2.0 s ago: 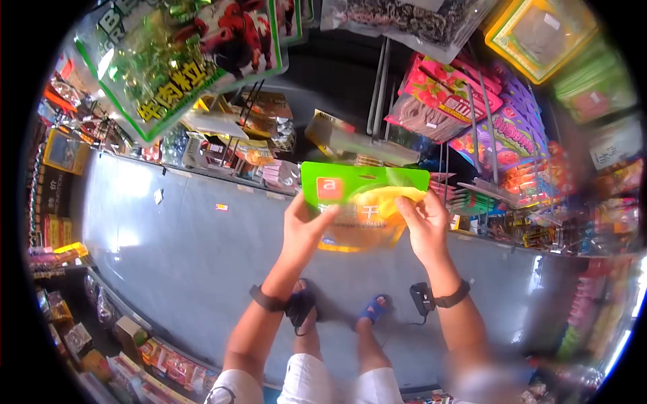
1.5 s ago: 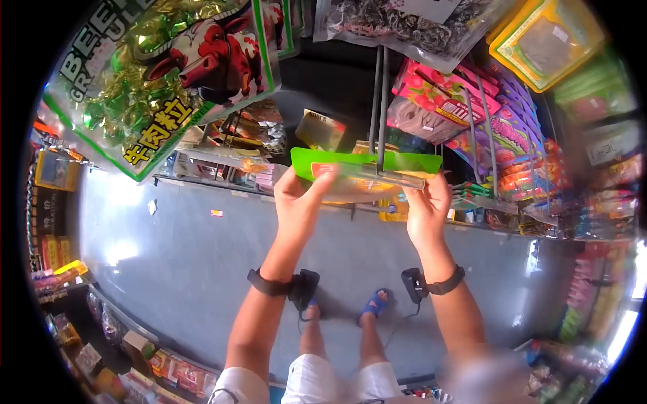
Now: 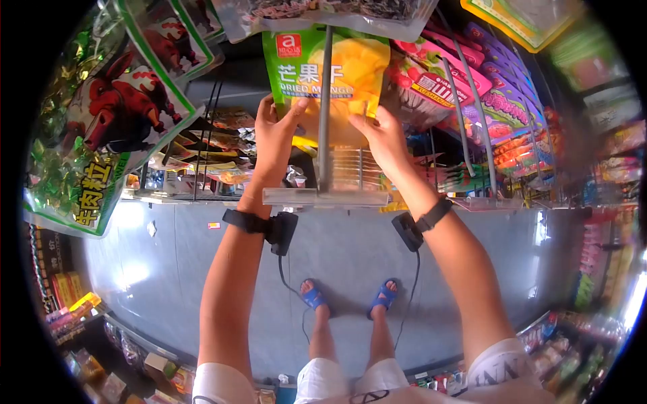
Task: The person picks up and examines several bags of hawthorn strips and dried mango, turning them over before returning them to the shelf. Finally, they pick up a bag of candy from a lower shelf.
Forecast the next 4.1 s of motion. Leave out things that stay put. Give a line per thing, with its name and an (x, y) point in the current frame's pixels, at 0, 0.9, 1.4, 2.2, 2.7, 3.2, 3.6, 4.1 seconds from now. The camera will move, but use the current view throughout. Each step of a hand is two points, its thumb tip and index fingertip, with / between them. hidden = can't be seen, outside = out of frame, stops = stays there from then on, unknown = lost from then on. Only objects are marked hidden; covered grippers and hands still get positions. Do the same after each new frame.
green and yellow dried mango bag: (327, 86) (318, 56) (323, 79) stops
green and yellow dried mango bag: hidden hidden (395, 188) (389, 183) (397, 194) (393, 290) (357, 297) (343, 283)
left hand: (303, 100)/(292, 95) (304, 80)/(289, 74) (325, 216)/(320, 216) (358, 290)/(358, 288) (376, 273)/(377, 272) (365, 290)/(373, 293) (341, 307)/(341, 303) (318, 299)/(324, 290)
right hand: (351, 115)/(354, 108) (348, 117)/(366, 102) (403, 230)/(401, 230) (407, 202)/(415, 202) (417, 215)/(417, 216) (416, 318)/(407, 310) (387, 315)/(384, 298) (381, 300)/(381, 284)

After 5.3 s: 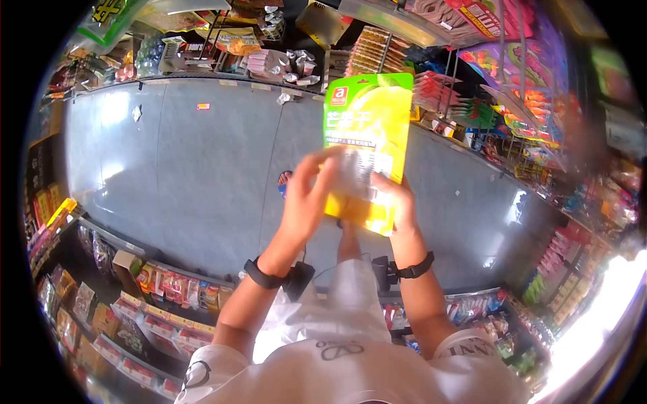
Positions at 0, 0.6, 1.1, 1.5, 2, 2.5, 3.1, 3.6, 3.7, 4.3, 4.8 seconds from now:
green and yellow dried mango bag: (366, 151) (352, 145) (293, 160) (292, 181) (306, 183) (303, 177) (320, 193) (301, 180) (288, 174) (314, 171) (252, 156)
green and yellow dried mango bag: (400, 100) (400, 100) (400, 100) (386, 103) (384, 101) (402, 160) (405, 196) (387, 198) (366, 191) (351, 178) (394, 181)
left hand: (333, 167)/(338, 152) (326, 178)/(326, 165) (290, 176)/(294, 171) (293, 193)/(292, 191) (308, 195)/(307, 195) (310, 195)/(309, 191) (329, 221)/(328, 208) (337, 230)/(332, 210) (336, 229)/(328, 206) (313, 216)/(317, 197) (216, 197)/(227, 178)
right hand: (377, 175)/(368, 151) (391, 167)/(364, 149) (354, 146)/(357, 138) (378, 105)/(397, 93) (386, 107)/(399, 93) (410, 183)/(415, 174) (426, 219)/(425, 207) (415, 221)/(422, 200) (394, 212)/(415, 187) (332, 234)/(367, 178) (394, 211)/(389, 188)

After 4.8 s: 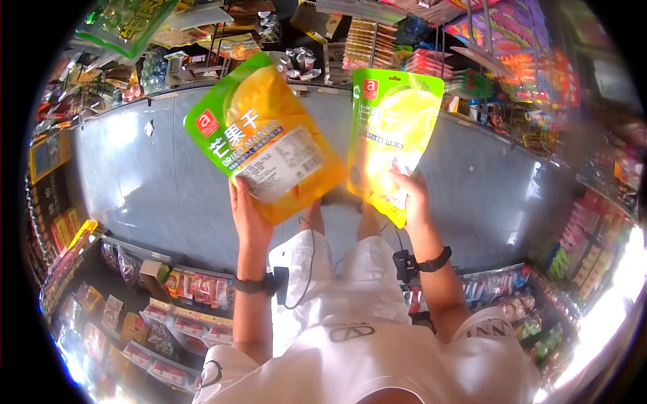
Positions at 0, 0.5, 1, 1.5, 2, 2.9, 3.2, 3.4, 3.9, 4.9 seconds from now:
green and yellow dried mango bag: (265, 139) (243, 181) (299, 180) (321, 174) (336, 143) (346, 46) (347, 34) (349, 26) outside outside
green and yellow dried mango bag: (391, 144) (390, 146) (385, 141) (401, 119) (418, 108) (392, 123) (390, 117) (388, 112) (390, 104) (394, 75)
left hand: (236, 178)/(245, 161) (265, 184)/(287, 185) (318, 196)/(337, 210) (303, 187)/(337, 194) (272, 150)/(293, 149) (324, 80)/(323, 71) (323, 70)/(323, 64) (325, 60)/(324, 52) outside (336, 51)/(338, 42)
right hand: (396, 173)/(390, 155) (395, 174)/(391, 160) (381, 176)/(374, 163) (375, 172)/(373, 166) (393, 154)/(392, 143) (390, 139)/(389, 137) (388, 131)/(386, 129) (387, 130)/(385, 132) (396, 132)/(391, 133) (405, 103)/(403, 95)

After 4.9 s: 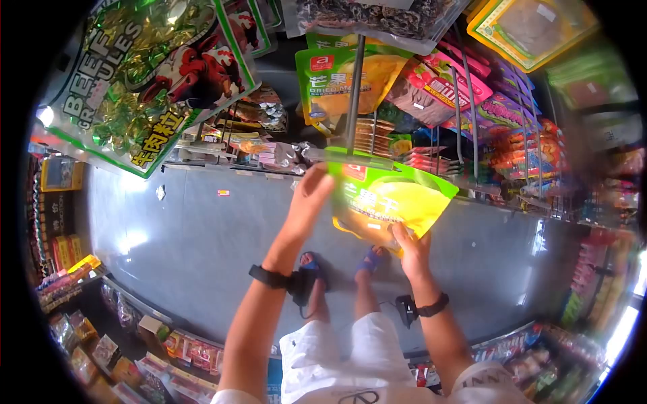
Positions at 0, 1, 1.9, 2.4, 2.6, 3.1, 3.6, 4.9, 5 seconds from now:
green and yellow dried mango bag: (386, 202) (339, 168) (368, 105) (384, 105) stops
pink hawthorn strips bag: (435, 91) (435, 91) (435, 91) (435, 86) (429, 85) (434, 99) (435, 128) (414, 124) (415, 127)
left hand: (333, 180)/(336, 166) (315, 164)/(310, 151) (315, 98)/(308, 86) (386, 171)/(390, 160) (422, 150)/(425, 128) (426, 106)/(412, 106) (400, 122)/(397, 115) (374, 101)/(391, 102) (379, 104)/(396, 104)
right hand: (397, 224)/(396, 214) (380, 166)/(380, 156) (387, 109)/(388, 103) (461, 116)/(471, 111) (459, 111)/(463, 109) (474, 113)/(469, 116) (482, 144)/(476, 150) (469, 103)/(463, 102) (470, 103)/(463, 104)

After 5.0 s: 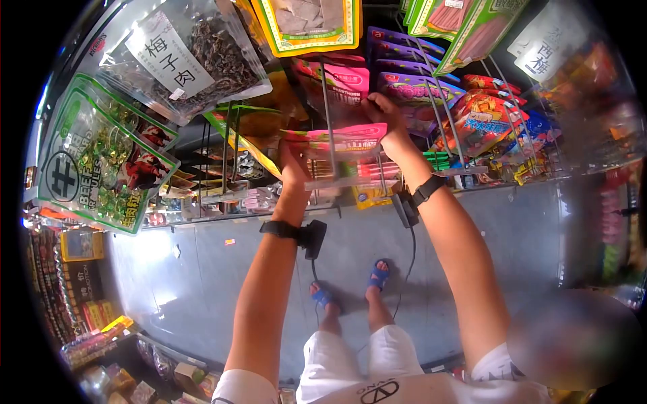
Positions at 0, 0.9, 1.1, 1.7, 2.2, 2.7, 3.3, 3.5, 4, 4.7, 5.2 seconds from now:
pink hawthorn strips bag: (334, 143) (337, 149) (339, 149) (342, 149) (342, 149) (341, 155) (339, 166) (338, 165) (335, 164) (338, 160) (332, 155)
pink hawthorn strips bag: (332, 86) (335, 134) (337, 134) (339, 133) (339, 134) (339, 139) (336, 156) (336, 155) (329, 156) (334, 150) (334, 137)
pink hawthorn strips bag: hidden (326, 71) (326, 71) (325, 72) (330, 75) (334, 93) (333, 99) (333, 98) (328, 81) stops
left hand: (281, 138)/(297, 132) (280, 143)/(292, 132) (281, 142)/(291, 132) (282, 143)/(289, 133) (281, 148)/(290, 136) (277, 154)/(299, 153) (277, 167)/(292, 161) (279, 172)/(290, 165) (279, 187)/(294, 174) (309, 185)/(308, 186) (301, 189)/(282, 176)
right hand: (362, 102)/(359, 104) (363, 109)/(360, 91) (355, 110)/(367, 77) (359, 100)/(357, 83) (356, 115)/(352, 109) (368, 126)/(361, 120) (366, 126)/(357, 114) (367, 119)/(358, 110) (367, 111)/(357, 102) (375, 140)/(377, 129) (375, 149)/(383, 134)

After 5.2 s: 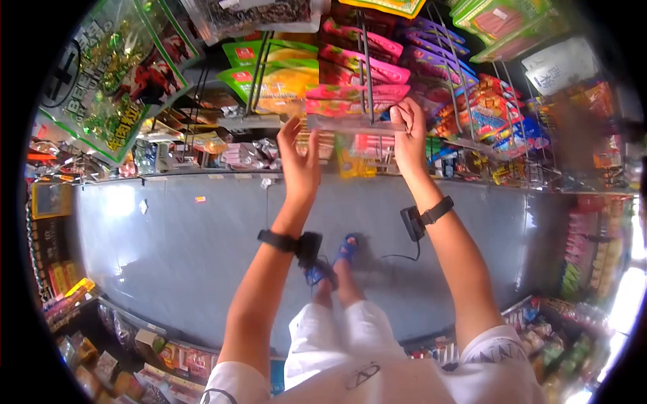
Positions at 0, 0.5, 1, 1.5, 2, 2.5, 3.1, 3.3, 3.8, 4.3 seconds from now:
pink hawthorn strips bag: (352, 109) (340, 114) (340, 114) (340, 114) (340, 114) (340, 114) (340, 114) (340, 114) hidden hidden
green and yellow dried mango bag: (357, 162) (357, 162) (357, 162) (351, 164) (348, 169) (330, 256) (262, 352) (253, 347) outside outside
green and yellow dried mango bag: hidden hidden hidden hidden hidden (361, 223) (369, 292) (400, 303) (396, 345) (355, 372)
left hand: (314, 135)/(297, 119) (292, 297)/(287, 272) (344, 271)/(349, 257) (356, 247)/(366, 234) (347, 236)/(347, 222) (333, 262)/(329, 257) (273, 343)/(275, 329) (257, 340)/(257, 329) (250, 385)/(263, 363) outside/(292, 385)
right hand: (395, 112)/(402, 100) (394, 187)/(399, 182) (370, 176)/(378, 174) (364, 165)/(371, 166) (368, 169)/(368, 166) (370, 268)/(365, 261) (389, 314)/(381, 296) (429, 315)/(422, 296) (435, 368)/(431, 343) (388, 401)/(407, 358)

